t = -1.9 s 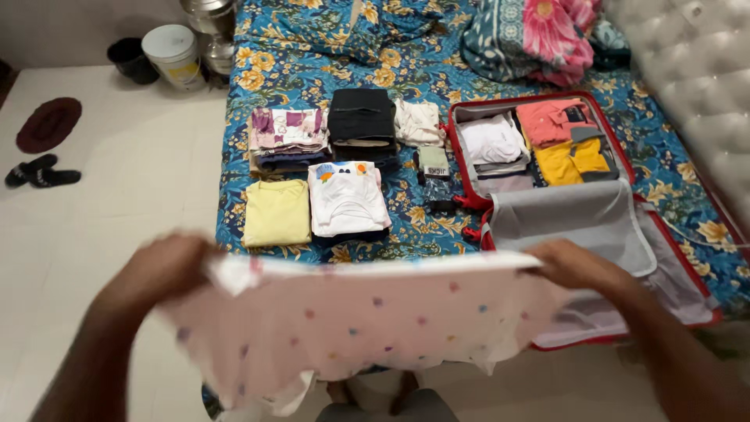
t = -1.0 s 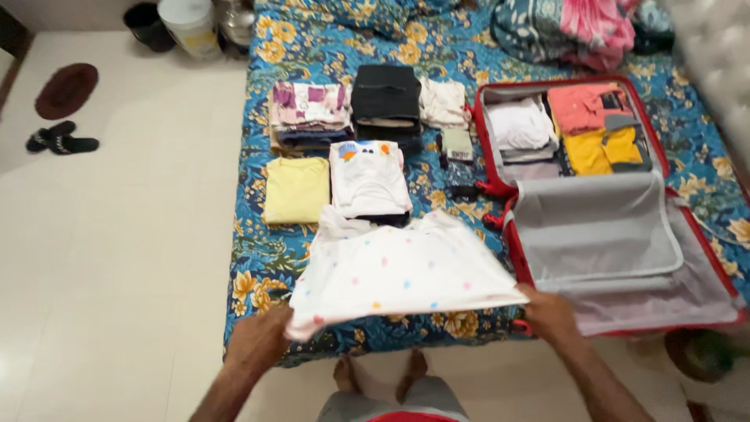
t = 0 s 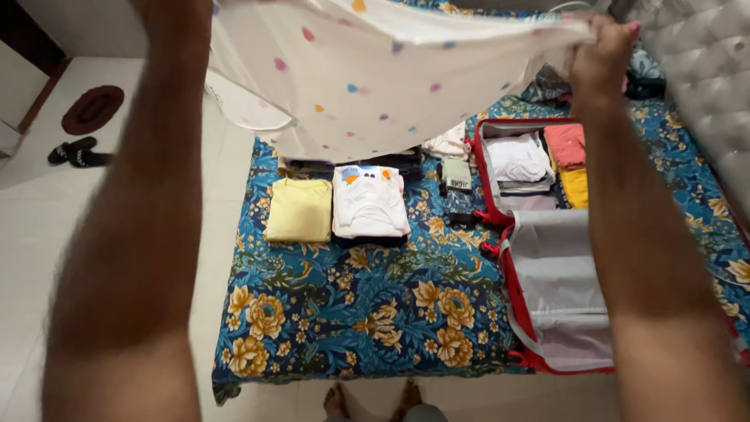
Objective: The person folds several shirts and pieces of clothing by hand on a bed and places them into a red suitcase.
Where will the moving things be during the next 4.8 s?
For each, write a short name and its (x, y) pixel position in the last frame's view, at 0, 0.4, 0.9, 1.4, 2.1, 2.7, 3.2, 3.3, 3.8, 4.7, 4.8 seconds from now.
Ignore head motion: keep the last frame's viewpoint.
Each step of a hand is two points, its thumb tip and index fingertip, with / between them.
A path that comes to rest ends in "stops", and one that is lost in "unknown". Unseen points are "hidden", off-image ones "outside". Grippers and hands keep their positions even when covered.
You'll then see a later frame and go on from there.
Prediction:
white T-shirt with colorful hearts: (375, 76) (367, 229) (373, 272) (383, 295) (374, 261) (380, 266) (370, 293) (371, 288) (370, 288) (378, 293) (386, 289)
left hand: (237, 138)/(234, 123) (265, 300)/(267, 283) (293, 372)/(292, 372) (302, 404)/(302, 405) (293, 245)/(278, 231) (295, 308)/(287, 304) (268, 344)/(259, 343) (270, 343)/(255, 337) (331, 322)/(311, 293) (275, 343)/(243, 340) (293, 325)/(267, 311)
right hand: (525, 134)/(527, 114) (502, 274)/(491, 259) (481, 335)/(470, 321) (493, 379)/(484, 375) (477, 280)/(484, 265) (468, 307)/(469, 311) (482, 341)/(486, 331) (477, 335)/(479, 324) (490, 345)/(494, 346) (500, 345)/(502, 340) (487, 329)/(489, 318)

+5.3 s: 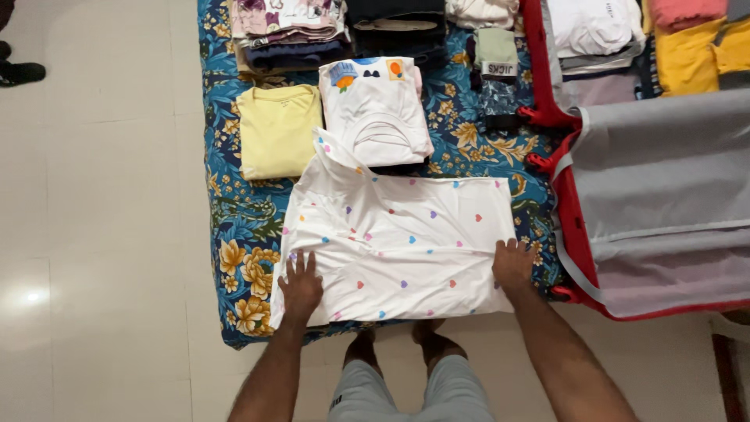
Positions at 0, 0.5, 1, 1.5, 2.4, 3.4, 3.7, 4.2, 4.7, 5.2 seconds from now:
white T-shirt with colorful hearts: (393, 244) (391, 243) (388, 244) (390, 243) (376, 246) (401, 268) (399, 269) (396, 273) (394, 267) (385, 273)
left hand: (320, 279)/(311, 253) (313, 285)/(314, 275) (313, 272)/(315, 270) (301, 265)/(302, 271) (290, 222)/(288, 219) (308, 295)/(310, 287) (351, 309)/(347, 295) (320, 275)/(323, 276) (321, 259)/(320, 253) (307, 287)/(306, 278)
right hand: (498, 258)/(498, 244) (337, 233)/(342, 213) (376, 298)/(365, 290) (370, 268)/(376, 268) (347, 147)/(348, 143) (364, 303)/(362, 296) (359, 287)/(361, 282) (454, 237)/(446, 216) (493, 220)/(483, 207) (497, 278)/(491, 267)

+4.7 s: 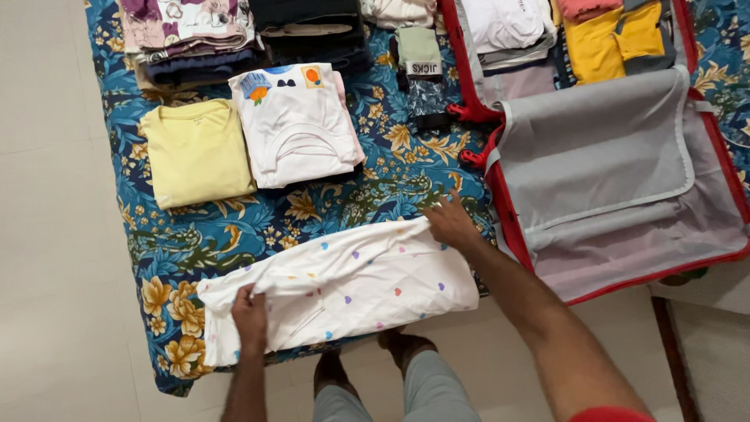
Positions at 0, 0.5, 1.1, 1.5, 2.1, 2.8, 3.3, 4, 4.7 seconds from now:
white T-shirt with colorful hearts: (342, 287) (333, 295) (349, 292) (334, 255) (321, 252) (320, 257) (325, 259) stops
left hand: (263, 292)/(262, 285) (253, 323)/(250, 314) (228, 275)/(222, 273) (197, 242)/(189, 237) (290, 293)/(273, 261) (318, 251)/(302, 223) (337, 257)/(301, 222) stops
right hand: (435, 224)/(424, 211) (446, 281)/(440, 271) (452, 230)/(459, 227) (440, 186)/(446, 178) (441, 220)/(451, 208) (430, 206)/(442, 190) (437, 195)/(422, 186) (446, 189)/(446, 184) (456, 183)/(453, 181)

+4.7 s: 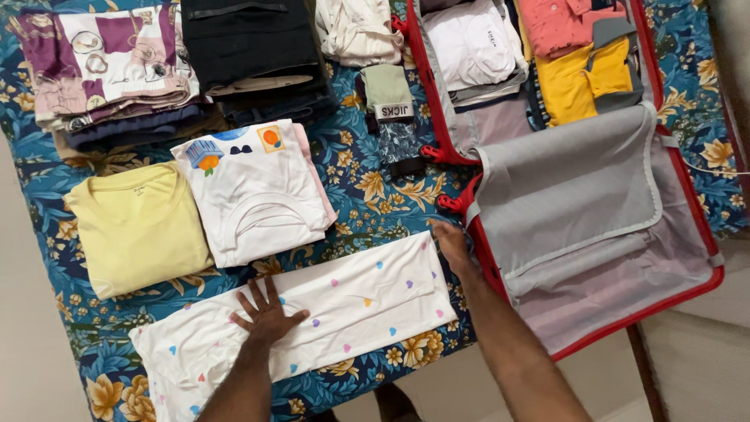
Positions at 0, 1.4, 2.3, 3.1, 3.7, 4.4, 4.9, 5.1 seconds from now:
white T-shirt with colorful hearts: (299, 316) (291, 321) (297, 318) (289, 321) (290, 324) (289, 325) (281, 325) (280, 319)
left hand: (309, 315)/(267, 277) (308, 313)/(262, 272) (178, 364)/(187, 344) (172, 373)/(171, 374) (210, 368)/(203, 362) (226, 370)/(197, 328) (225, 370)/(189, 324) (222, 370)/(185, 319)
right hand: (432, 227)/(429, 224) (427, 274)/(437, 261) (234, 360)/(226, 349) (262, 355)/(269, 321) (255, 332)/(256, 312) (263, 323)/(267, 318) (379, 305)/(395, 284) (409, 289)/(438, 271)

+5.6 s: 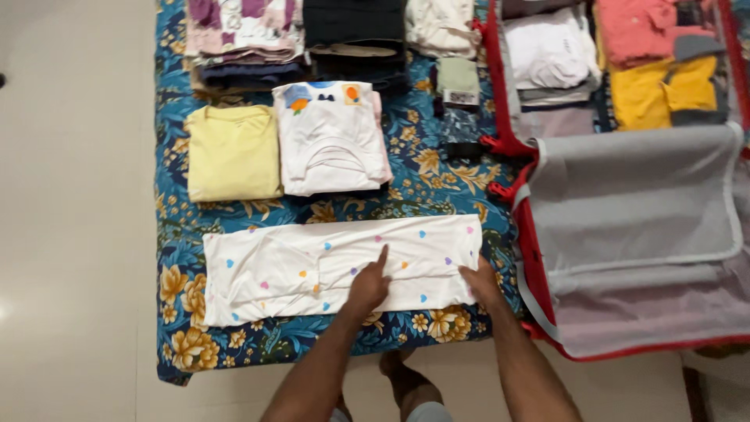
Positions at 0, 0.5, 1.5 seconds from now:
white T-shirt with colorful hearts: (346, 266) (316, 270) (311, 269)
left hand: (390, 280)/(383, 247) (358, 247)/(373, 257) (355, 288)/(342, 256)
right hand: (459, 266)/(462, 253) (387, 272)/(389, 242) (396, 265)/(407, 262)

